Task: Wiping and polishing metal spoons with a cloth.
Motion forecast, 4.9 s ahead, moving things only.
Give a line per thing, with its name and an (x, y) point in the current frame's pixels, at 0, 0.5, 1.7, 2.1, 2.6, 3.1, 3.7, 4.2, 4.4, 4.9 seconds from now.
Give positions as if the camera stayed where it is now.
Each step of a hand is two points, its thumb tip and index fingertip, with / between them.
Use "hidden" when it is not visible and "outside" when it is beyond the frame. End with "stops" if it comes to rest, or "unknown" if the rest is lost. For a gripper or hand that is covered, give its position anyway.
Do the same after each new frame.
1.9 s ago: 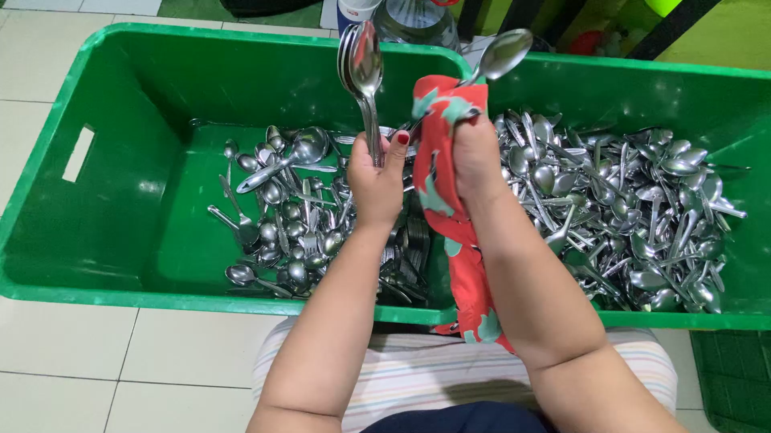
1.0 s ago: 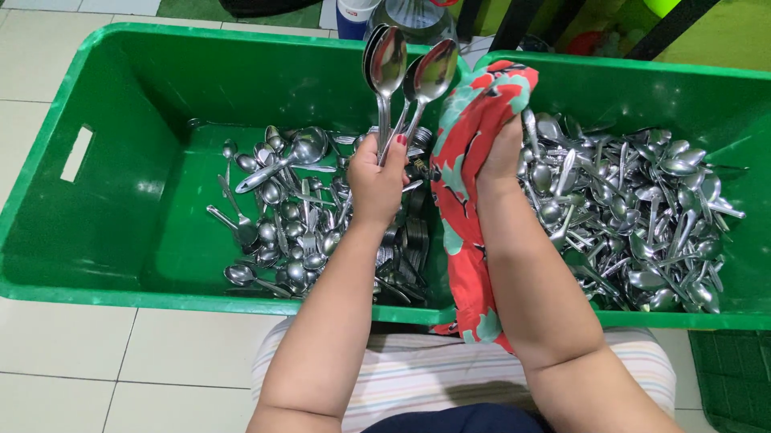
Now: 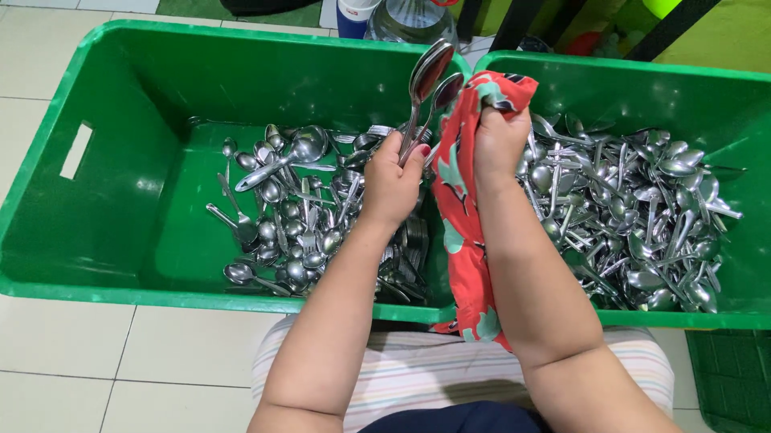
red floral cloth: (461, 192) (461, 192) (454, 198) (453, 198) (446, 204) (453, 192) (451, 199) (455, 193) (458, 192) (450, 199)
metal spoon: (443, 138) (440, 126) (471, 89) (471, 89) (484, 66) (545, 51) hidden hidden hidden hidden
small metal spoon: (434, 113) (414, 105) (372, 95) (386, 93) (389, 93) (394, 91) (425, 127) (428, 120) (430, 117) (433, 110)
metal spoon: (418, 102) (399, 98) (355, 93) (369, 93) (373, 90) (376, 89) (413, 100) (423, 103) (425, 104) (409, 98)
left hand: (423, 148)/(410, 164) (410, 141)/(406, 157) (380, 131)/(389, 147) (393, 132)/(398, 146) (405, 129)/(399, 146) (378, 132)/(399, 145) (416, 138)/(424, 151) (420, 149)/(417, 167) (423, 150)/(423, 166) (411, 141)/(411, 158)
right hand: (481, 98)/(491, 86) (484, 103)/(467, 98) (452, 101)/(457, 96) (456, 102)/(461, 102) (420, 126)/(429, 116) (474, 94)/(481, 88) (441, 113)/(452, 93) (463, 108)/(467, 88) (474, 113)/(465, 102) (440, 118)/(434, 111)

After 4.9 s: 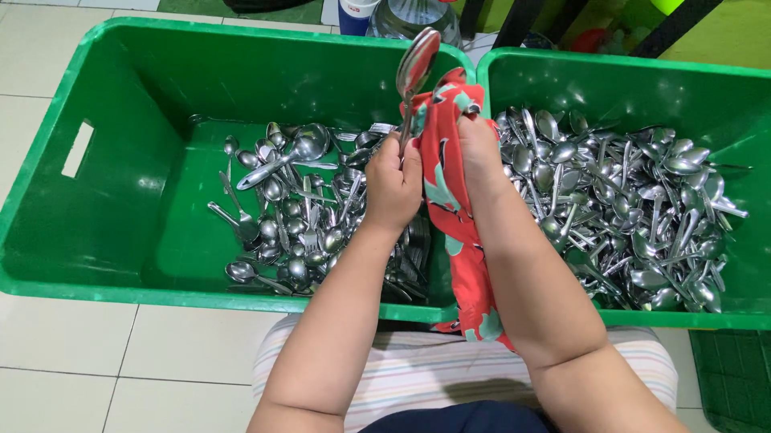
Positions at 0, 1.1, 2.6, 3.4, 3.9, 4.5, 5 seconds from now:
small metal spoon: (434, 108) (459, 97) hidden hidden hidden hidden hidden
metal spoon: hidden hidden (450, 107) (453, 131) (449, 118) (435, 102) (468, 87)
metal spoon: (410, 96) (372, 92) (408, 98) (418, 104) (401, 101) (367, 100) (363, 93)
left hand: (412, 141)/(411, 158) (411, 136)/(396, 151) (425, 144)/(418, 158) (426, 156)/(420, 167) (423, 149)/(418, 162) (402, 144)/(398, 152) (392, 138)/(393, 151)
right hand: (441, 117)/(435, 110) (453, 106)/(457, 102) (465, 102)/(479, 65) (492, 86)/(492, 78) (486, 99)/(470, 97) (418, 120)/(417, 116) (457, 112)/(459, 100)

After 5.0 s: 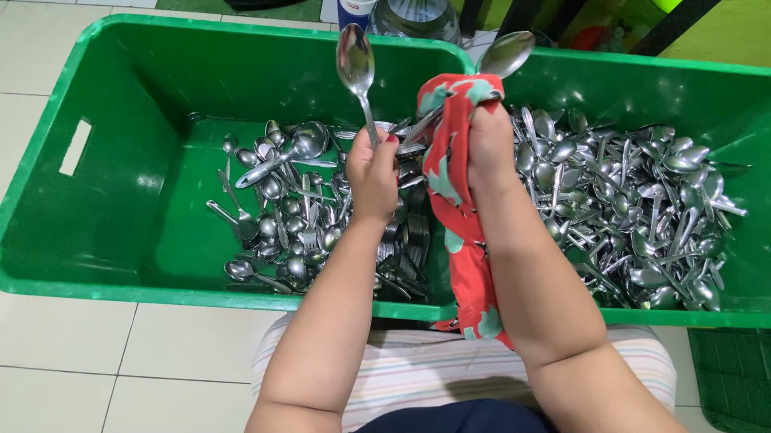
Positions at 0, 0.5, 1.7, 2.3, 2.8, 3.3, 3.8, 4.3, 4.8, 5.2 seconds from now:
red floral cloth: (453, 192) (457, 193) (466, 182) (453, 195) (461, 194) (460, 193) (446, 206) (461, 194) (453, 194) (446, 206)
metal spoon: hidden hidden (423, 96) (437, 119) (447, 136) (445, 116) (429, 98) (472, 92) (468, 85) (476, 64)
metal spoon: (363, 94) (365, 95) (393, 96) (418, 107) (426, 110) (403, 105) (377, 103) (388, 101) (377, 101) (368, 104)
left hand: (391, 138)/(392, 151) (407, 135)/(389, 153) (408, 138)/(418, 143) (425, 151)/(427, 162) (432, 158)/(431, 169) (424, 151)/(419, 165) (408, 145)/(409, 158) (414, 143)/(411, 159) (412, 132)/(403, 155) (401, 132)/(398, 152)
right hand: (456, 112)/(458, 100) (461, 91)/(461, 88) (528, 89)/(495, 83) (451, 105)/(461, 85) (486, 92)/(492, 81) (467, 112)/(467, 123) (418, 122)/(418, 117) (473, 91)/(475, 94) (441, 107)/(442, 95) (419, 130)/(420, 120)

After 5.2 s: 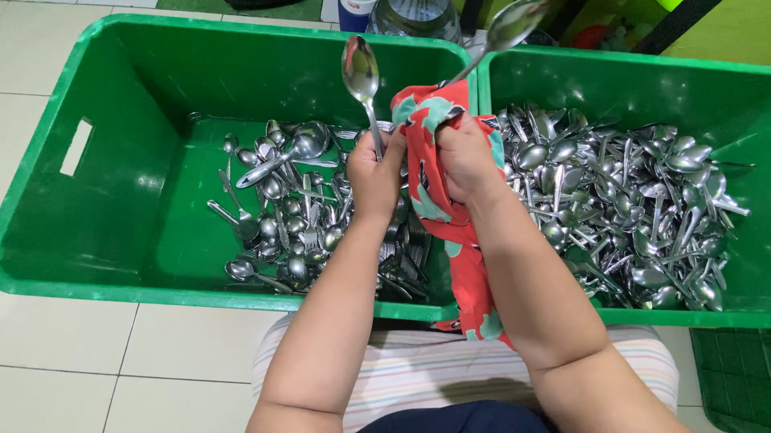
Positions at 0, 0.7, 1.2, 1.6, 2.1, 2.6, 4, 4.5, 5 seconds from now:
red floral cloth: (446, 204) (457, 187) (447, 199) (457, 199) (454, 194) (450, 206) (445, 207) (467, 180) (465, 188)
metal spoon: (477, 60) (543, 151) hidden hidden hidden hidden hidden hidden hidden
metal spoon: (367, 101) (409, 104) (432, 130) (434, 124) (436, 116) (421, 104) (473, 57) (594, 62) hidden
left hand: (401, 129)/(398, 150) (404, 140)/(423, 163) (420, 162)/(424, 183) (428, 165)/(422, 188) (425, 156)/(422, 180) (409, 154)/(417, 175) (409, 136)/(413, 163) (371, 118)/(375, 123) (316, 121)/(312, 124)
right hand: (419, 127)/(420, 117) (506, 90)/(473, 91) (437, 122)/(444, 94) (467, 106)/(471, 84) (459, 104)/(452, 110) (410, 133)/(414, 120) (424, 130)/(427, 122) (530, 89)/(494, 83) (525, 82)/(490, 107)

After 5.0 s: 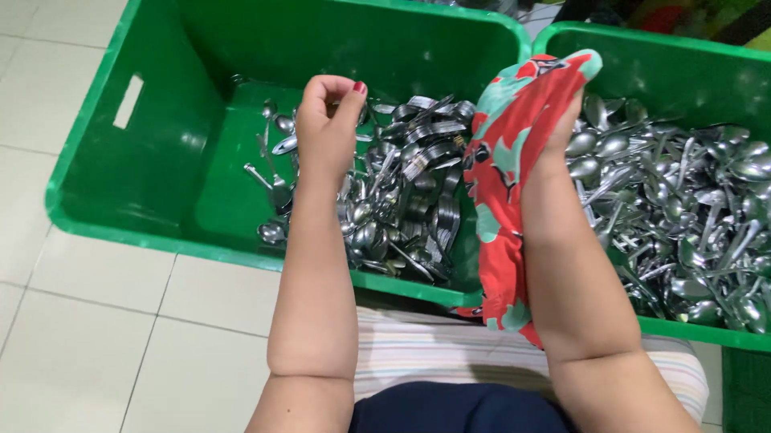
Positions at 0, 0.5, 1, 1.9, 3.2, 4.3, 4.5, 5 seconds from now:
red floral cloth: (506, 174) (504, 174) (517, 171) (523, 167) (513, 161) (495, 145) stops
left hand: (359, 88)/(355, 91) (391, 94)/(377, 98) (312, 185)/(294, 181) (372, 233)/(388, 221) (383, 216)/(379, 205) (385, 255)/(385, 232) (392, 253)/(391, 234) (393, 257)/(392, 247)
right hand: (591, 64)/(547, 89) (581, 65)/(545, 97) (580, 72)/(536, 79) (587, 69)/(563, 88) (563, 64)/(545, 90) (513, 45)/(512, 83) (538, 52)/(515, 81) (519, 55)/(519, 85)

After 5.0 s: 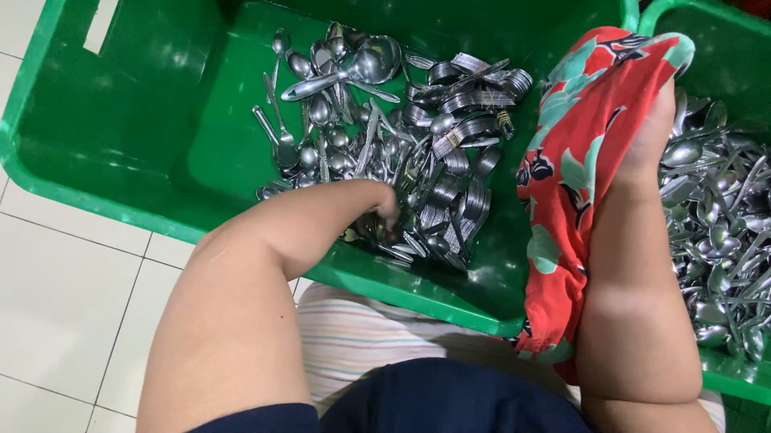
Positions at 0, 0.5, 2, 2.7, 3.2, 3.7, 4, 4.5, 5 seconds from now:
red floral cloth: (572, 168) (569, 172) (570, 176) (565, 182) (557, 189) (555, 189) (555, 188) (559, 177) (551, 171)
handful of metal spoons: hidden (376, 193) (353, 78) (314, 116) (306, 119) (372, 134) (383, 145) (359, 74) (364, 92)
left hand: (390, 233)/(388, 219) (391, 229)/(388, 218) (359, 86)/(346, 72) (341, 140)/(325, 123) (340, 147)/(314, 122) (379, 157)/(378, 139) (398, 168)/(392, 154) (360, 89)/(346, 82) (373, 111)/(361, 94)
right hand: (636, 43)/(624, 88) (649, 45)/(623, 81) (662, 54)/(625, 90) (638, 53)/(605, 80) (616, 64)/(584, 82) (604, 68)/(572, 81) (597, 72)/(566, 81) (591, 80)/(561, 84) (609, 61)/(572, 78)

